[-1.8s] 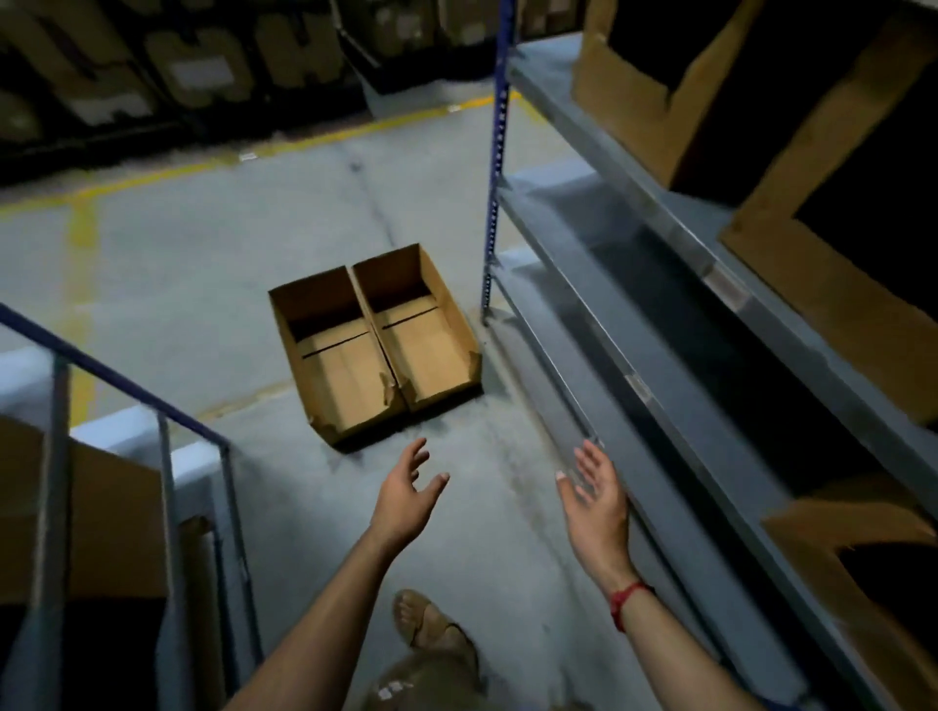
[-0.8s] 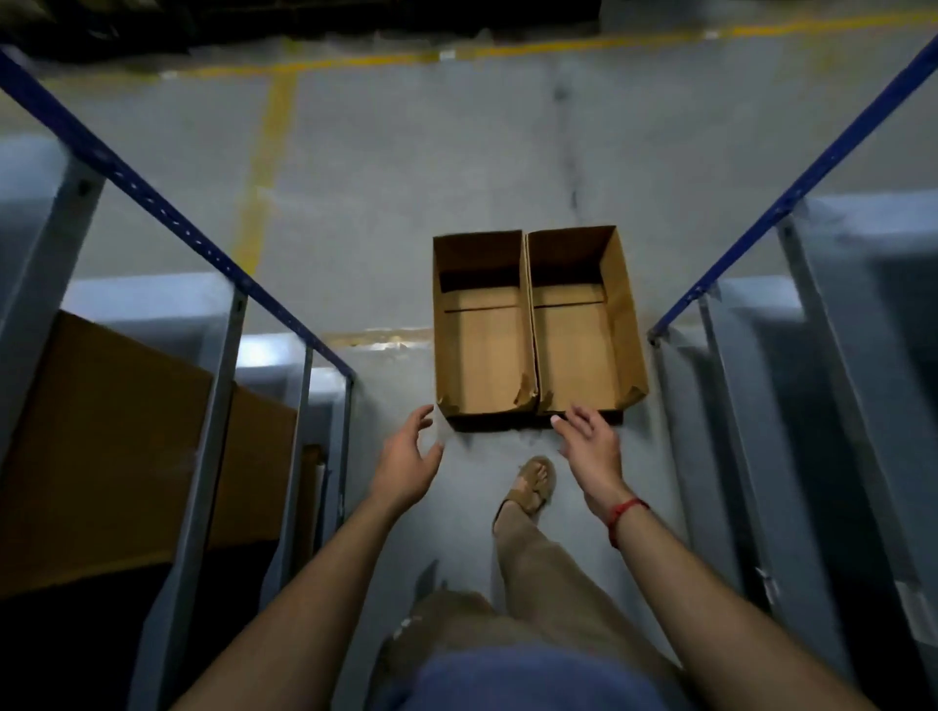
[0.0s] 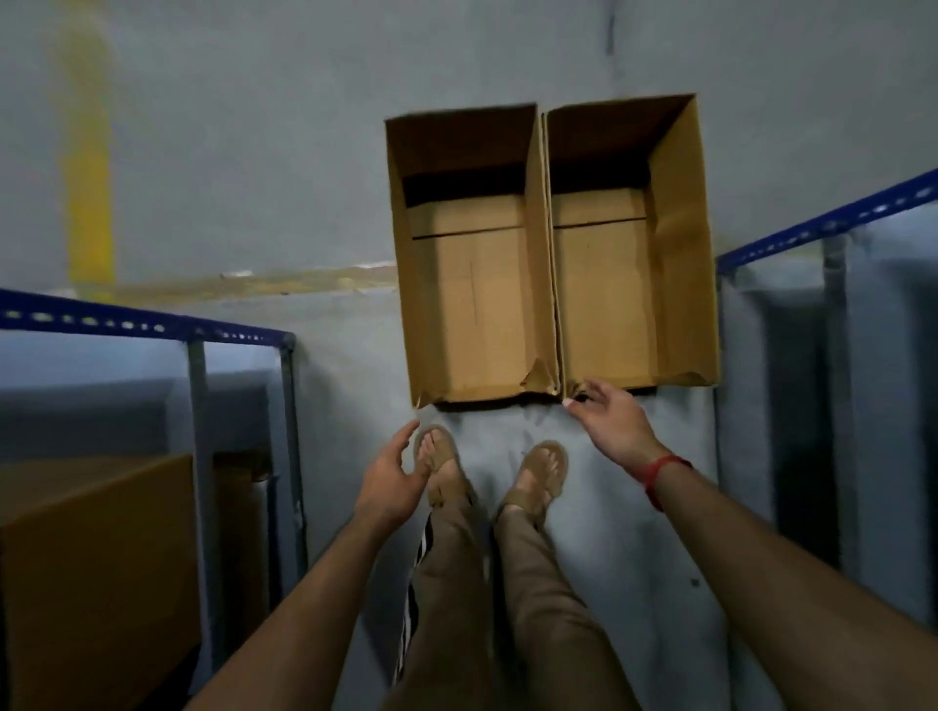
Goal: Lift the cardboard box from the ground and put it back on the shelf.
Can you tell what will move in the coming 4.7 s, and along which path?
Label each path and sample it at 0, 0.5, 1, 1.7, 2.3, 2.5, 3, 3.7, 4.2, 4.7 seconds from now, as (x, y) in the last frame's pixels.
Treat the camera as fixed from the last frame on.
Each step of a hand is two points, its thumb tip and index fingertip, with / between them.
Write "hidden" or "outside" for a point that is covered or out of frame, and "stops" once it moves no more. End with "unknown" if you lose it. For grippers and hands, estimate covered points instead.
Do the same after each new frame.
open cardboard box: (472, 257) (478, 265) (465, 273) (428, 278) (547, 366) (641, 387) (848, 559) outside outside outside
left hand: (431, 454)/(412, 415) (417, 372)/(393, 346) (381, 388)/(385, 363) (281, 433)/(275, 383) outside outside unknown
right hand: (564, 400)/(586, 376) (543, 368)/(558, 358) (518, 410)/(538, 402) (531, 443)/(535, 412) outside outside outside unknown

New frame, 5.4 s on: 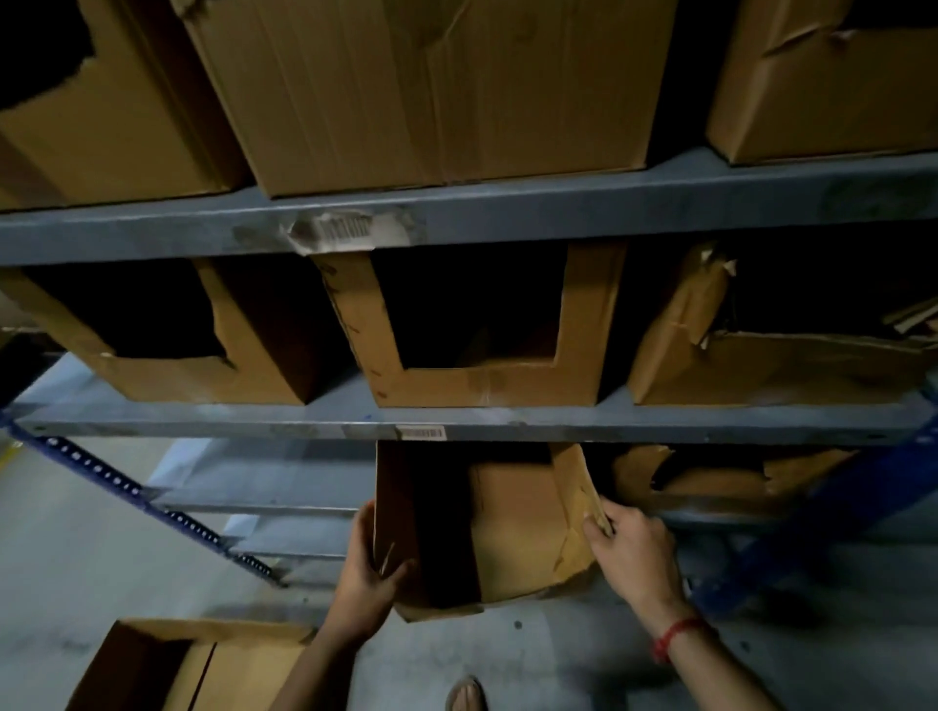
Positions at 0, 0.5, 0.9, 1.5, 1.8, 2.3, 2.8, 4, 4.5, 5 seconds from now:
open cardboard box: (484, 520) (508, 490) (515, 486) (522, 472) stops
open cardboard box: (198, 671) (198, 671) (198, 671) (198, 671) (198, 671) (198, 671) (198, 671) (195, 694) outside outside
left hand: (409, 576)/(384, 504) (434, 453)/(429, 462) (436, 436)/(437, 450) (445, 505)/(404, 464) (382, 614)/(329, 578) outside outside outside outside outside
right hand: (587, 520)/(589, 525) (598, 461)/(598, 465) (598, 455)/(603, 453) (537, 479)/(596, 459) (454, 550)/(487, 509) (262, 710)/(277, 654) outside/(203, 681) (286, 638)/(290, 629) (232, 655)/(233, 655) (131, 675)/(134, 673)

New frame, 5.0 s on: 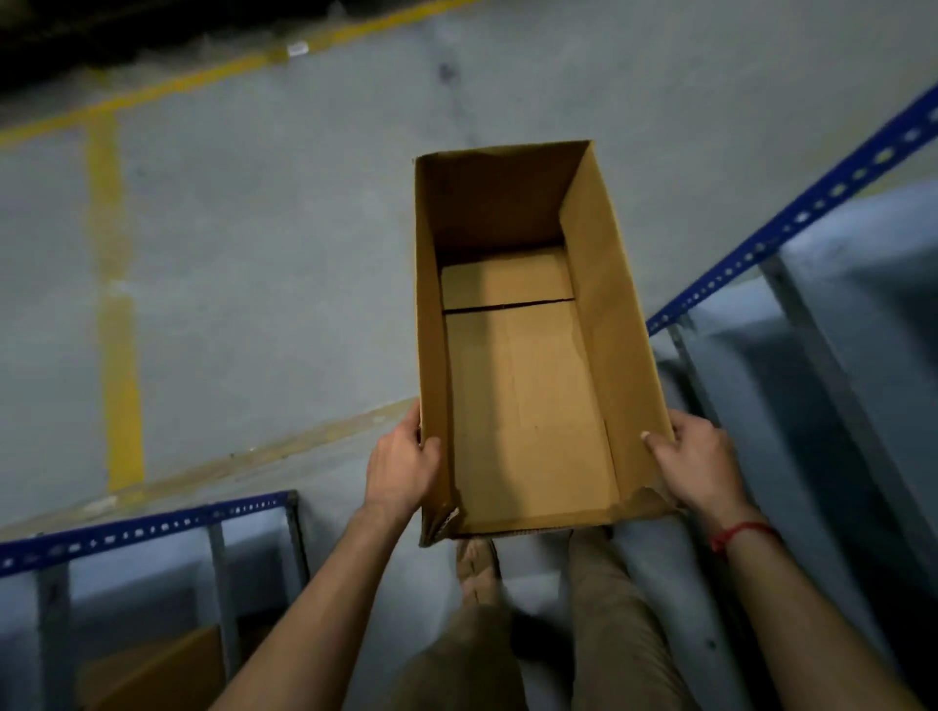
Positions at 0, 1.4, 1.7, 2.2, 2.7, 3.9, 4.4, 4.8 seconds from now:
open cardboard box: (531, 344) outside outside outside outside outside outside outside
left hand: (430, 437)/(438, 404) outside outside outside outside outside outside outside
right hand: (650, 435)/(644, 428) outside outside outside outside outside outside outside

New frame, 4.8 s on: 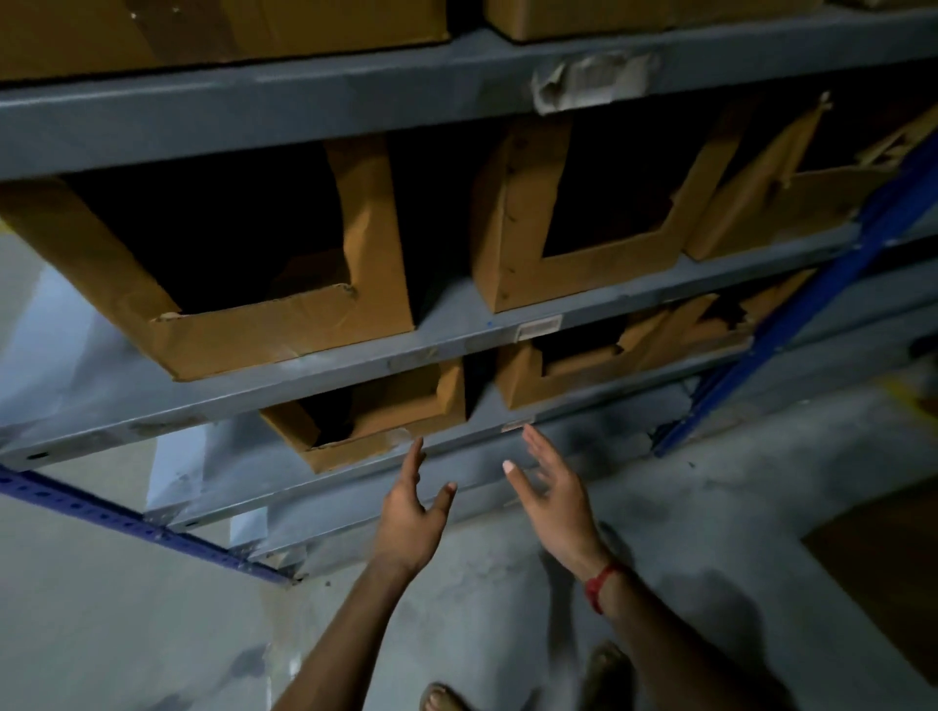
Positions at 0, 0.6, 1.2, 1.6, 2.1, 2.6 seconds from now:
left hand: (454, 483)/(417, 436) (687, 334)/(652, 279) outside outside outside outside
right hand: (507, 469)/(525, 424) (735, 324)/(757, 276) outside outside outside outside

